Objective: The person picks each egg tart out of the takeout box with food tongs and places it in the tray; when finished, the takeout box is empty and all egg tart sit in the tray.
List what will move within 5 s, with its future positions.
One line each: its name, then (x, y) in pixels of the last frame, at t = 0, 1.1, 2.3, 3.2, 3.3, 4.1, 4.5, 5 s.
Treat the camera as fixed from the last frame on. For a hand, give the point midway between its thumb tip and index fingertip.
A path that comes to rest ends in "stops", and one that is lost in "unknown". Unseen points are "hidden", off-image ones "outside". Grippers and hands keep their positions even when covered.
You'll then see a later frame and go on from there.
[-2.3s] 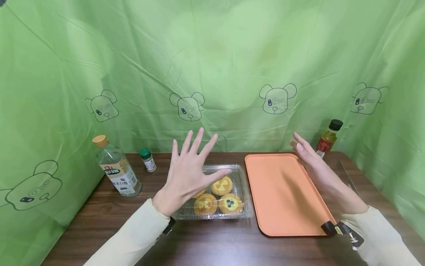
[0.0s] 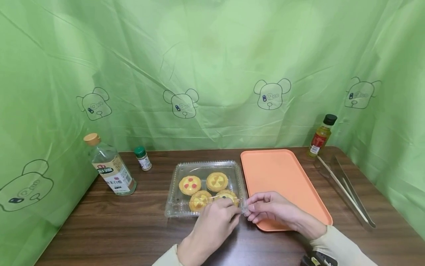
left hand: (239, 216) (235, 215) (236, 215) (239, 208) (238, 209) (192, 192) (177, 193) (175, 199)
right hand: (248, 210) (248, 217) (248, 218) (243, 204) stops

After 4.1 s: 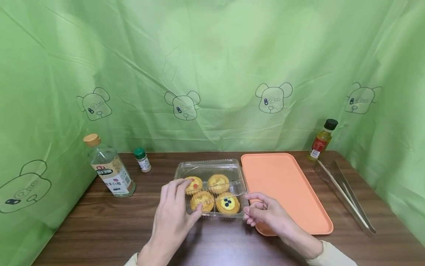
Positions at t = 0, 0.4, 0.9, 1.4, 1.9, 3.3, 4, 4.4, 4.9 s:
left hand: (193, 195) (177, 196) (175, 202) (174, 207) (172, 208) (164, 168) (171, 134) (175, 132) (177, 145)
right hand: (244, 206) (244, 207) (245, 207) (245, 207) (245, 207) (249, 209) (252, 218) (251, 215) (250, 221)

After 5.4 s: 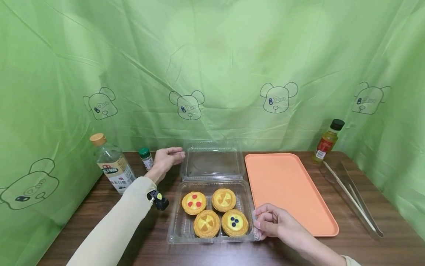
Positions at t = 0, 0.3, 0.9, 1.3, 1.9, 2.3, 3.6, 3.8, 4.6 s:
left hand: (181, 152) (182, 155) (184, 157) (183, 155) (177, 160) (177, 176) (180, 187) stops
right hand: (254, 222) (254, 224) (251, 222) (250, 220) (251, 220) (251, 219) (309, 178) (327, 173) (357, 183)

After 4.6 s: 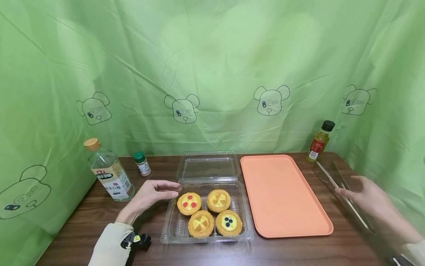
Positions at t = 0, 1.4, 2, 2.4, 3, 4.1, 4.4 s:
metal food tongs: (346, 196) (343, 187) (324, 180) (295, 175) (254, 193) (222, 202) (221, 202)
right hand: (349, 182) (349, 185) (327, 178) (303, 176) (258, 192) (224, 200) (223, 202)

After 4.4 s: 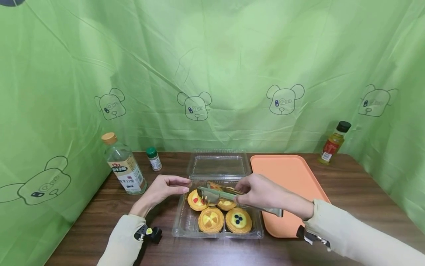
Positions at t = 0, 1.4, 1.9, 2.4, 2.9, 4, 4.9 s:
metal food tongs: (236, 199) (235, 198) (239, 198) (246, 193) (257, 184) (291, 165) (295, 168)
egg tart with red berries: (199, 200) (199, 200) (201, 197) (205, 188) (215, 175) (251, 150) (262, 155)
right hand: (233, 200) (232, 201) (234, 200) (242, 192) (253, 182) (286, 163) (291, 167)

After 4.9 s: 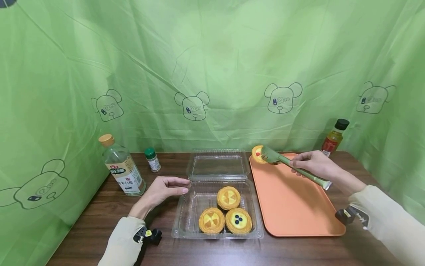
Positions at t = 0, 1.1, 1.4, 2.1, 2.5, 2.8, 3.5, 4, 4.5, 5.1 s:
metal food tongs: (294, 166) (295, 169) (297, 168) (293, 164) (281, 174) (271, 183) (252, 201) (247, 204) (243, 207) (243, 207)
right hand: (290, 166) (292, 170) (294, 168) (292, 163) (281, 173) (271, 184) (251, 201) (245, 205) (242, 209) (242, 211)

